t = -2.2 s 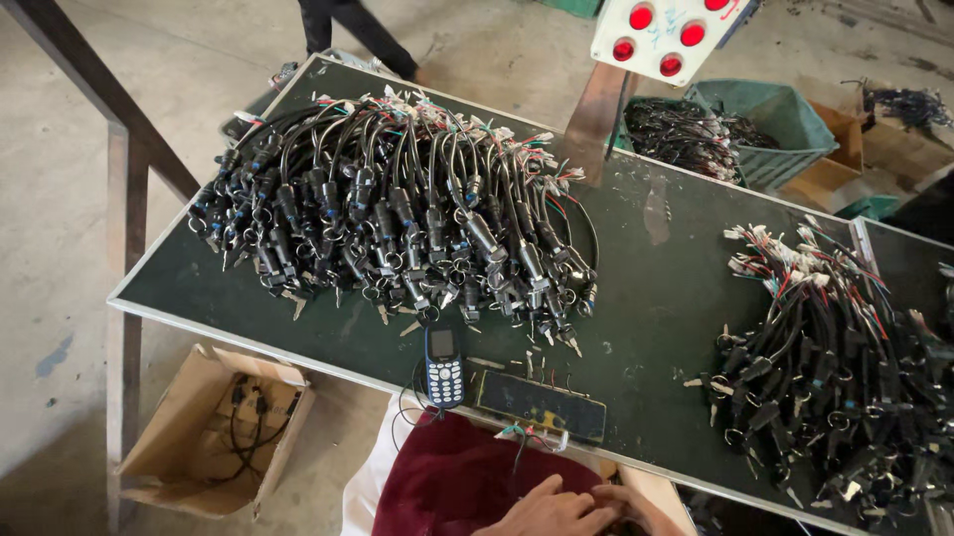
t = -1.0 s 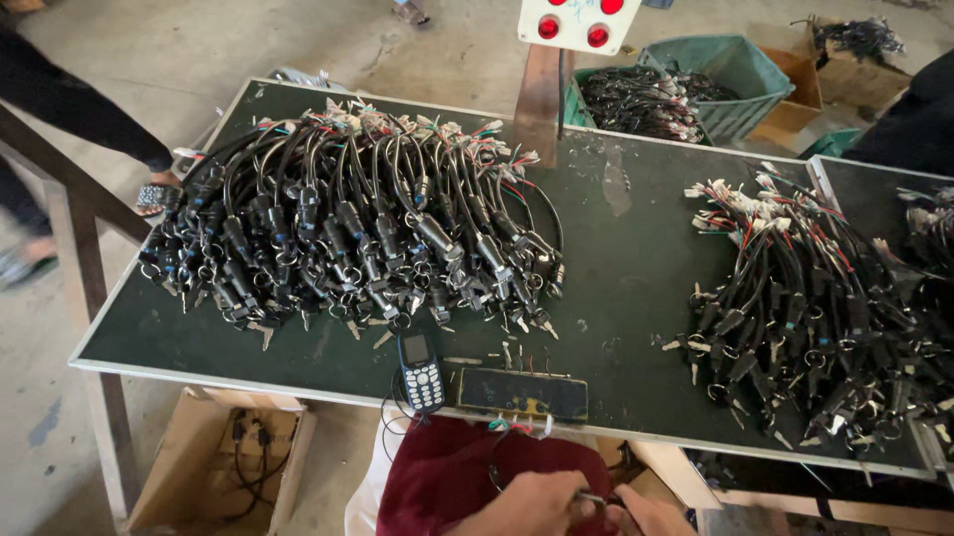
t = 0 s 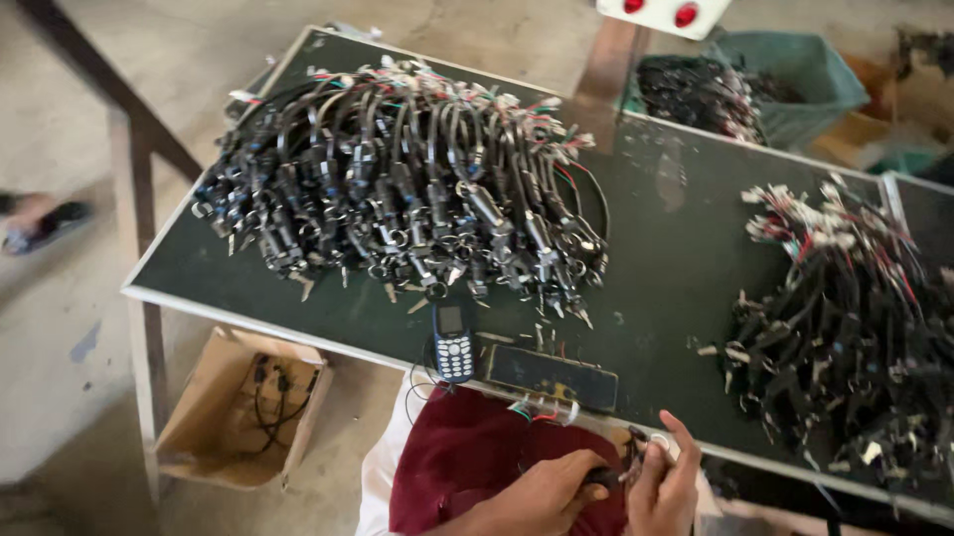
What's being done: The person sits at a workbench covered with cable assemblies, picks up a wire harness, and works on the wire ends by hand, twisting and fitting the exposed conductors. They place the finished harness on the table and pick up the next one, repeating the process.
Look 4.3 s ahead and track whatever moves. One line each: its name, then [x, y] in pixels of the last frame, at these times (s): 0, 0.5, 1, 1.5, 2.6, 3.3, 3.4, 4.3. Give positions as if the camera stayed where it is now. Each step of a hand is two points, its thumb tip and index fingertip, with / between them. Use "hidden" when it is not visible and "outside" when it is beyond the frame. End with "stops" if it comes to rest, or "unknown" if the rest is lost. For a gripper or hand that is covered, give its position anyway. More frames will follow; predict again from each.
black ignition switch wire harness: [574, 473] [532, 466] [572, 300] [459, 178] [459, 178] [459, 178] [459, 178] hidden
black ignition switch wire harness: hidden hidden hidden [804, 304] [544, 432] [546, 474] [546, 478] [552, 480]
left hand: [605, 495]/[605, 472] [576, 513]/[586, 487] [557, 287]/[573, 257] [513, 358]/[538, 331] [561, 404]/[578, 416] [562, 434]/[573, 461] [566, 436]/[576, 466] [564, 452]/[571, 454]
right hand: [654, 445]/[669, 417] [608, 481]/[598, 463] [831, 440]/[830, 407] [787, 296]/[805, 316] [612, 448]/[599, 430] [586, 435]/[563, 415] [576, 437]/[558, 422] [589, 439]/[564, 426]

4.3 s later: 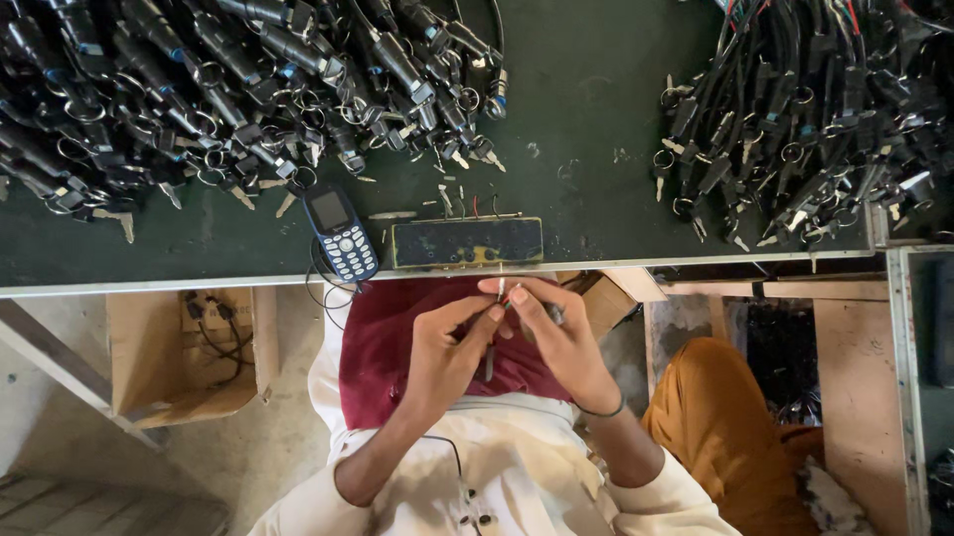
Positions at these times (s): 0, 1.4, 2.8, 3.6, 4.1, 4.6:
right hand: [518, 294]/[491, 287] [527, 285]/[508, 276] [510, 300]/[511, 308] [525, 297]/[526, 302] [522, 309]/[520, 303] [518, 309]/[517, 316]

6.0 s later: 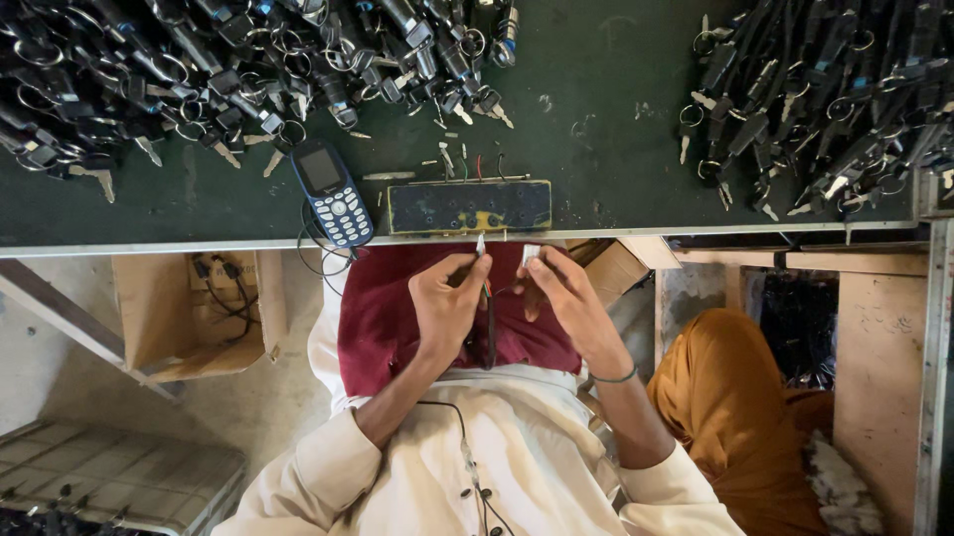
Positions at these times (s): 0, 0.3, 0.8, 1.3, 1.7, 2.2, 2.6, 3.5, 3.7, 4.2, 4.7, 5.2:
left hand: [487, 260]/[485, 266] [483, 253]/[478, 256] [482, 251]/[477, 250] [481, 251]/[476, 249] [480, 248]/[475, 246] [481, 246]/[476, 244] [464, 244]/[460, 246] [464, 256]/[460, 257] [465, 253]/[461, 250] [446, 256]/[446, 258] [452, 248]/[448, 254] [461, 242]/[463, 264]
right hand: [532, 263]/[522, 277] [518, 267]/[516, 282] [509, 257]/[504, 275] [506, 253]/[497, 266] [509, 258]/[498, 268] [511, 256]/[498, 270] [490, 246]/[483, 255] [487, 247]/[480, 252] [487, 247]/[479, 252] [469, 250]/[468, 257] [510, 284]/[486, 282] [493, 320]/[458, 313]

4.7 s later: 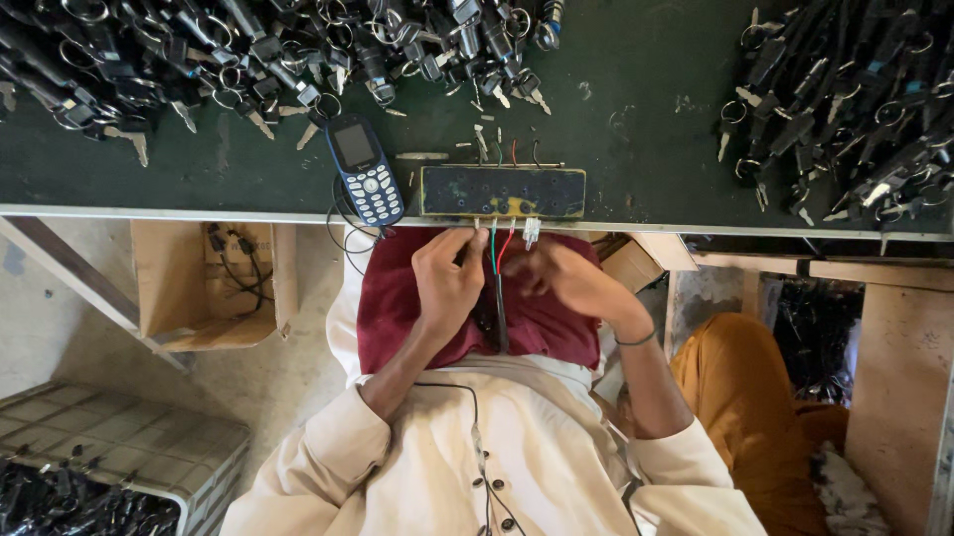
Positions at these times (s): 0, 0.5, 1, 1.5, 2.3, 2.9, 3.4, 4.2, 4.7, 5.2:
black ignition switch wire harness: [499, 308] [501, 309] [497, 306] [465, 286] [477, 280] [479, 287] [471, 280] [472, 289] [570, 171] hidden
black-headed keys on a ring: hidden hidden hidden [579, 303] [598, 275] [618, 247] [648, 247] [589, 247] hidden hidden
left hand: [480, 233]/[476, 239] [489, 228]/[488, 250] [459, 225]/[468, 244] [530, 320]/[544, 287] [562, 314]/[552, 295] [560, 310]/[551, 281] [564, 306]/[551, 277] [549, 314]/[548, 276] [525, 171]/[549, 122] outside
right hand: [535, 273]/[510, 270] [512, 309]/[479, 299] [510, 337]/[492, 310] [574, 315]/[574, 294] [680, 274]/[665, 267] [602, 253]/[596, 229] [615, 247]/[614, 228] [568, 251]/[571, 224] [844, 225]/[850, 165] [861, 149]/[850, 122]

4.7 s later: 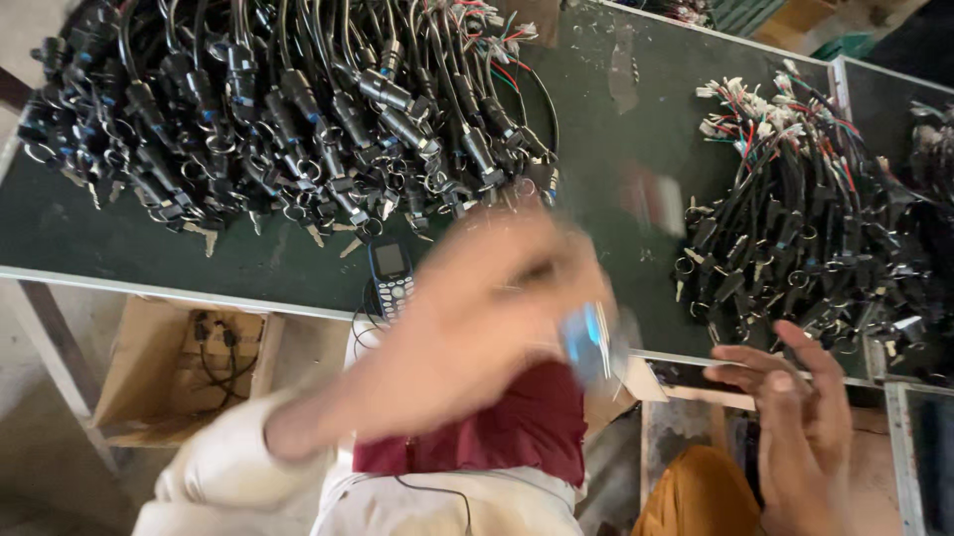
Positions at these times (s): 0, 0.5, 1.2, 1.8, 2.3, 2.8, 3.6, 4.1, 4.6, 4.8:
black ignition switch wire harness: hidden hidden [863, 233] [504, 350] [507, 368] [479, 367] [507, 385] [502, 385] [501, 387] [494, 392]
left hand: [549, 309]/[569, 280] [398, 128]/[416, 98] [489, 413]/[503, 402] [510, 324]/[526, 331] [511, 351]/[527, 375] [509, 353]/[510, 352] [529, 375]/[527, 375] [521, 376]/[524, 371] stops
right hand: [775, 372]/[773, 326] [779, 315]/[770, 295] [883, 182]/[883, 194] [568, 348]/[548, 335] [565, 321]/[553, 323] [552, 334]/[544, 334] [538, 348]/[525, 348] [530, 356]/[525, 362] [542, 360]/[539, 371] [531, 367]/[527, 375]

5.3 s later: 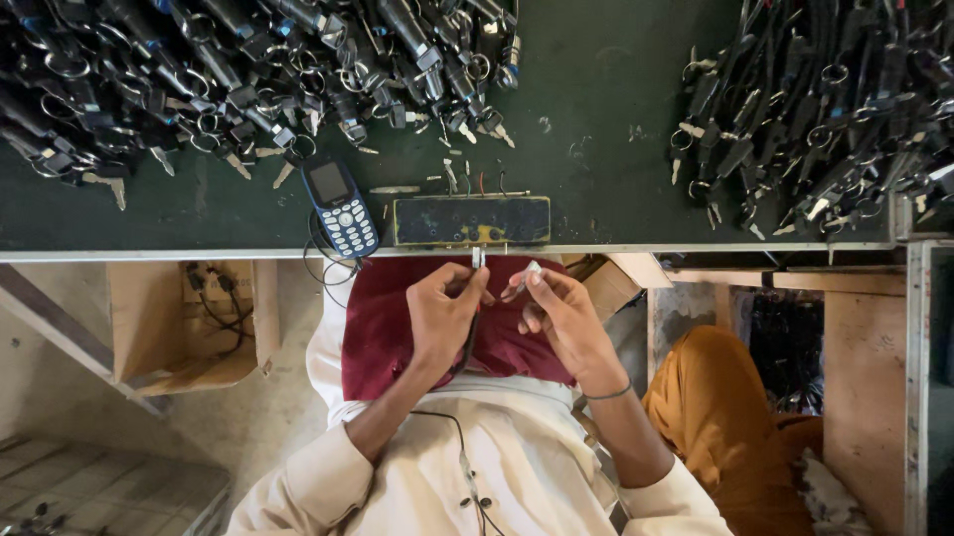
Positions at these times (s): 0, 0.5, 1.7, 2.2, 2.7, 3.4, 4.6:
black ignition switch wire harness: [471, 335] [473, 330] [474, 332] [468, 329] [467, 329] [467, 313] [450, 297]
left hand: [483, 270]/[483, 282] [484, 261]/[479, 270] [463, 275]/[462, 277] [468, 266]/[464, 273] [451, 265]/[447, 273] [457, 249]/[461, 261] [523, 330]/[508, 316]
right hand: [532, 277]/[515, 284] [528, 273]/[520, 292] [487, 260]/[480, 270] [487, 260]/[480, 268] [495, 257]/[484, 271] [470, 317]/[459, 304] [548, 317]/[542, 310]

